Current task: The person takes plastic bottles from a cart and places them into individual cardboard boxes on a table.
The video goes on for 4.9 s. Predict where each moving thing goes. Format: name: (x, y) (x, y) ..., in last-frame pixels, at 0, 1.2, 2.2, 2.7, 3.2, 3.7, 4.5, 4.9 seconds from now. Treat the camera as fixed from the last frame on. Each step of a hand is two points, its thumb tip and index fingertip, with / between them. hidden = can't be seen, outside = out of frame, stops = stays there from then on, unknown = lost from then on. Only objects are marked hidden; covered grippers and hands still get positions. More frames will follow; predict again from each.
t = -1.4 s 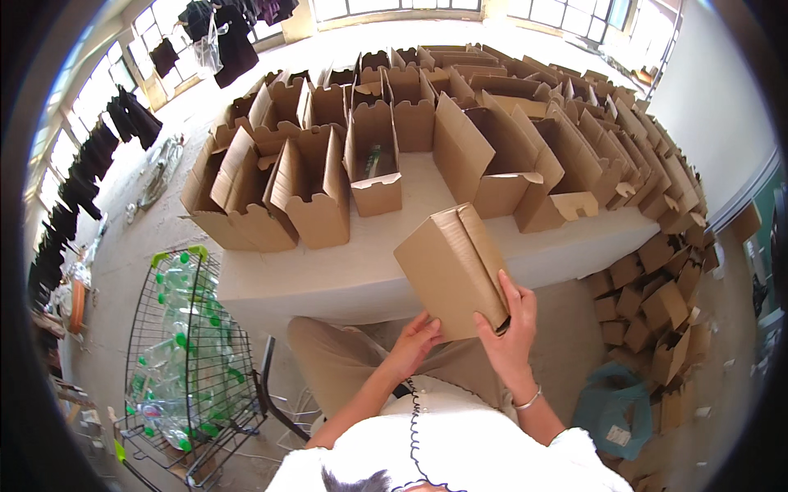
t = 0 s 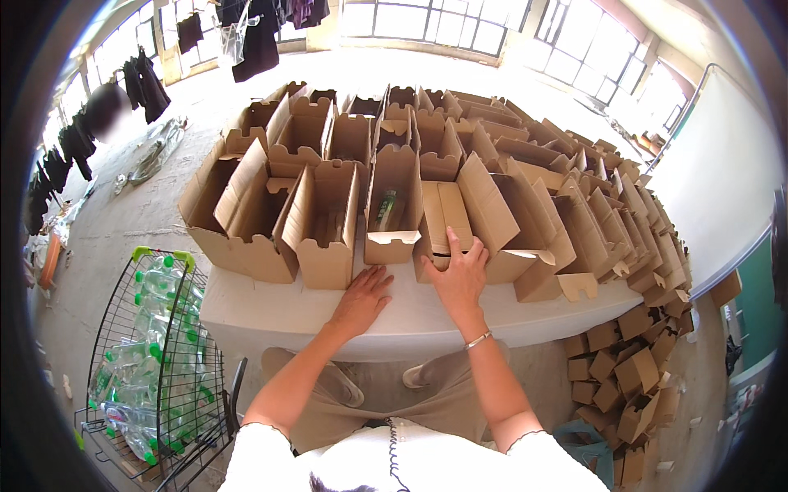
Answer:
brown cardboard box: (443, 228) (445, 211) stops
brown cardboard box: (437, 141) (435, 135) (385, 302) (382, 305) (378, 331) (369, 322) (378, 311) (382, 309)
left hand: (387, 298)/(389, 279) (389, 295)/(389, 276) (329, 360)/(285, 334) (341, 332)/(344, 323) (339, 368)/(349, 349) (344, 362)/(355, 343) (340, 354)/(355, 332) (337, 357)/(354, 335)
right hand: (427, 259)/(452, 229) (448, 143)/(445, 143) (461, 315)/(446, 311) (468, 287)/(439, 281) (416, 328)/(407, 293) (410, 295)/(404, 262) (375, 256)/(389, 261) (373, 247)/(386, 254)

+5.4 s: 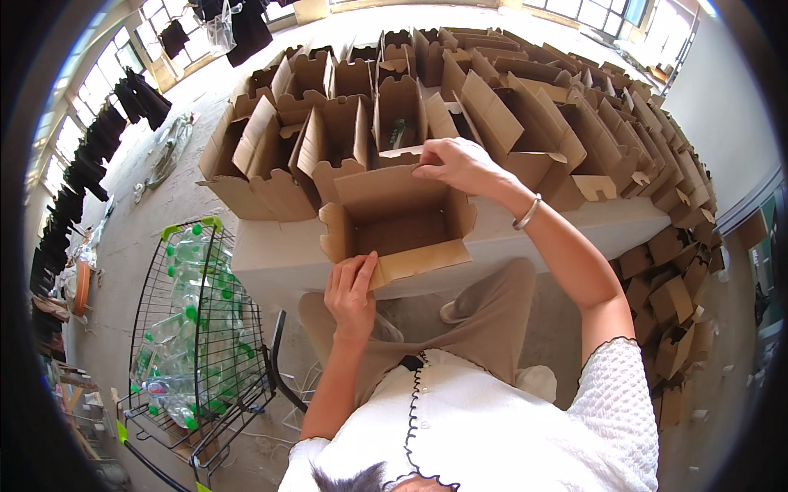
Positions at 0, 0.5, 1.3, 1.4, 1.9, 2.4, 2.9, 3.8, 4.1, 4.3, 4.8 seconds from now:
brown cardboard box: (398, 225) (406, 230) (395, 222) (394, 222) (401, 225) (409, 223) (415, 223) (395, 222) (408, 223) (400, 227) (395, 225)
clear plastic bottle with green cap: hidden hidden hidden hidden hidden hidden (219, 266) (255, 276) (366, 196) (395, 207) (393, 209)
left hand: (363, 281)/(374, 253) (365, 286)/(374, 258) (319, 299)/(317, 274) (302, 300)/(294, 276) (188, 358)/(175, 355) (206, 263)/(207, 267) (215, 253)/(216, 267) (307, 267)/(243, 224) (394, 229)/(371, 176) (397, 231)/(396, 186) (394, 238)/(386, 203)
right hand: (414, 172)/(435, 168) (426, 178)/(430, 179) (445, 255)/(422, 178) (448, 256)/(423, 178) (459, 245)/(424, 176) (465, 246)/(429, 176) (467, 250)/(432, 178) (440, 253)/(427, 175) (430, 252)/(436, 169) (424, 253)/(436, 168) (421, 252)/(437, 168)

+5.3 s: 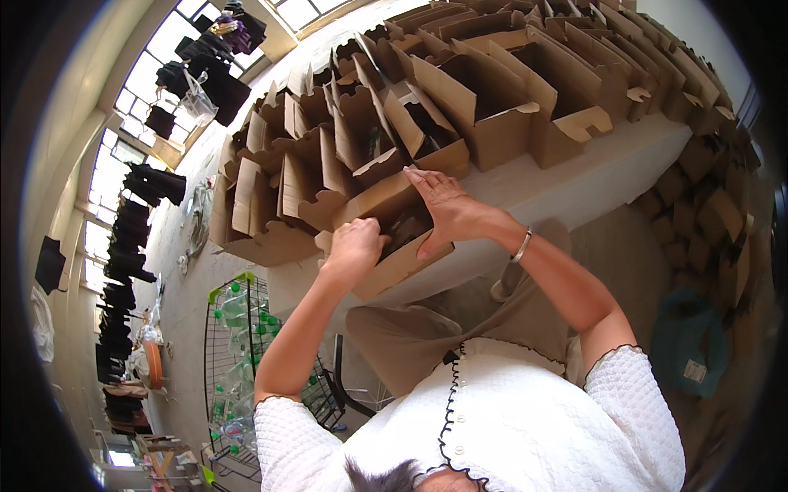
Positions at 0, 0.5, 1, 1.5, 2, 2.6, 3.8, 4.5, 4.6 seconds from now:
brown cardboard box: (392, 234) (376, 243) (366, 252) (366, 248) (373, 238) (375, 235) (336, 26) (374, 52) (379, 57)
left hand: (387, 243)/(375, 230) (376, 481)/(380, 488) outside (297, 350)/(249, 310) (376, 301)/(357, 282) (429, 292)/(421, 267) (391, 341)/(400, 336) (388, 349)/(399, 347) (387, 349)/(399, 347)
right hand: (422, 253)/(410, 168) (437, 245)/(418, 162) (437, 250)/(408, 170) (438, 254)/(424, 225) (437, 267)/(422, 219) (429, 258)/(439, 241) (337, 12)/(353, 4) (373, 53)/(376, 51) (375, 57)/(380, 57)

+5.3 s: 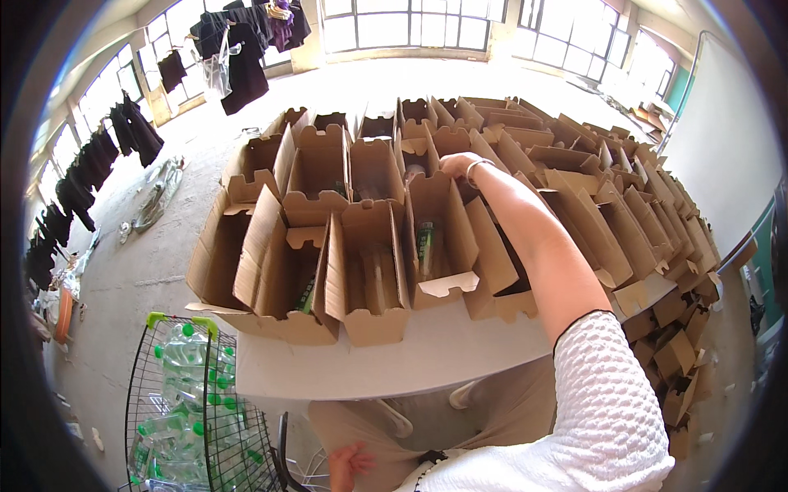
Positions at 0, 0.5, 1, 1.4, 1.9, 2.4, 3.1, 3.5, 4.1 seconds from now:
brown cardboard box: (458, 157) (466, 153) (480, 155) stops
brown cardboard box: (456, 114) (456, 114) (456, 114) (456, 114) (456, 114) (464, 111) (478, 90) (491, 45) (444, 357)
brown cardboard box: (502, 153) (502, 153) (528, 153) (512, 158) (523, 165) (521, 162) hidden hidden hidden
left hand: (348, 449)/(358, 443) (351, 440)/(361, 436) (348, 443)/(359, 441) (339, 441)/(350, 441) (340, 446)/(348, 443) (345, 444)/(355, 444) (347, 446)/(355, 445) (354, 439)/(363, 437) (355, 431)/(344, 415)
right hand: (436, 178)/(436, 175) (453, 176)/(459, 183) (528, 161)/(533, 156) (521, 159)/(523, 156) (543, 163)/(544, 161) (482, 115)/(489, 109) (474, 96)/(478, 97) (537, 79)/(540, 69) (506, 379)/(493, 376)

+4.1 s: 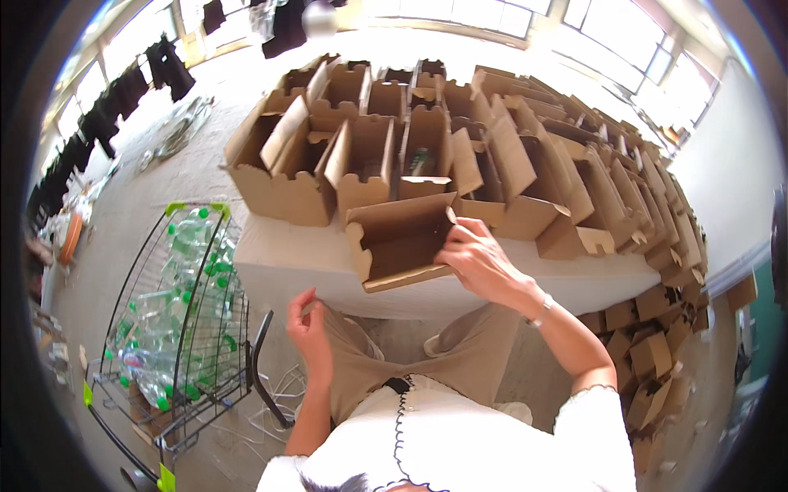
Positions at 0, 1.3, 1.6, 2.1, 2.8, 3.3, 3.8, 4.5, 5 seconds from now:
brown cardboard box: (404, 241) (401, 232) (402, 224) (400, 227) (407, 228) (408, 229) (399, 227) (388, 228) (394, 230)
clear plastic bottle with green cap and label: hidden hidden hidden (174, 317) (206, 290) (432, 188) (419, 213) (416, 230) (405, 235)
left hand: (319, 307)/(313, 291) (303, 301)/(305, 284) (162, 323)/(154, 313) (180, 321)/(176, 301) (231, 288)/(182, 243) (439, 217)/(425, 156) (404, 236)/(412, 199) (389, 236)/(408, 225) (408, 238)/(412, 235)
right hand: (454, 264)/(442, 256) (425, 253)/(431, 245) (438, 247)/(446, 242) (437, 248)/(449, 243) (433, 252)/(428, 239) (436, 255)/(442, 241) (434, 254)/(437, 239) stops

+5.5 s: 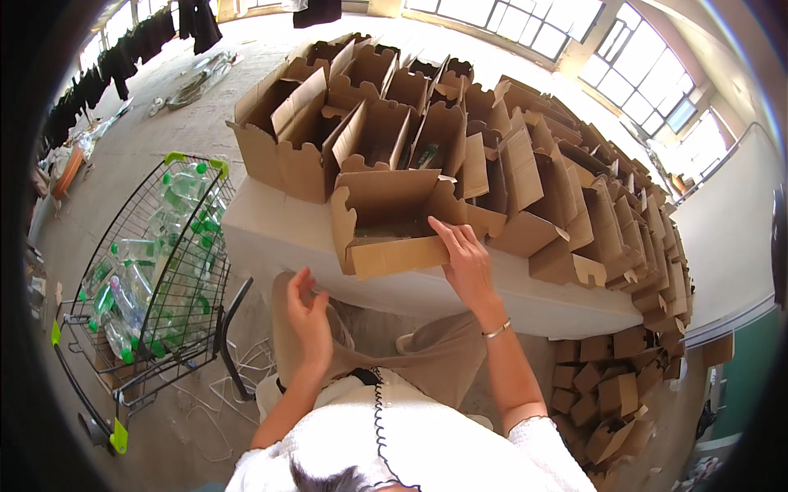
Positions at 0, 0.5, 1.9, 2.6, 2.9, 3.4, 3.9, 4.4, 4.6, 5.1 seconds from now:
brown cardboard box: (396, 224) (388, 231) (291, 247) (431, 107) (518, 114) (564, 132) (548, 62) (434, 140) (385, 172) (321, 124)
clear plastic bottle with green cap and label: (392, 230) (370, 243) hidden (419, 106) hidden hidden hidden (420, 126) (358, 160) (326, 126)
brown cardboard box: (457, 71) (457, 71) (457, 71) (457, 71) (457, 71) (457, 71) (457, 71) (457, 71) (457, 85) (493, 47)
left hand: (325, 294)/(316, 272) (374, 294)/(378, 276) (337, 283)/(350, 281) (394, 147)/(401, 166) (493, 130)/(488, 147) (549, 123)/(528, 141) (503, 64)/(512, 75) (374, 149)/(400, 147) (330, 183)/(355, 175) (316, 124)/(354, 128)
right hand: (447, 259)/(433, 226) (414, 284)/(407, 267) (346, 283)/(338, 198) (532, 87)/(499, 56) (571, 122)/(544, 108) (608, 151)/(599, 147) (591, 83)/(585, 76) (505, 78)/(500, 87) (468, 95)/(471, 107) (517, 73)/(513, 76)

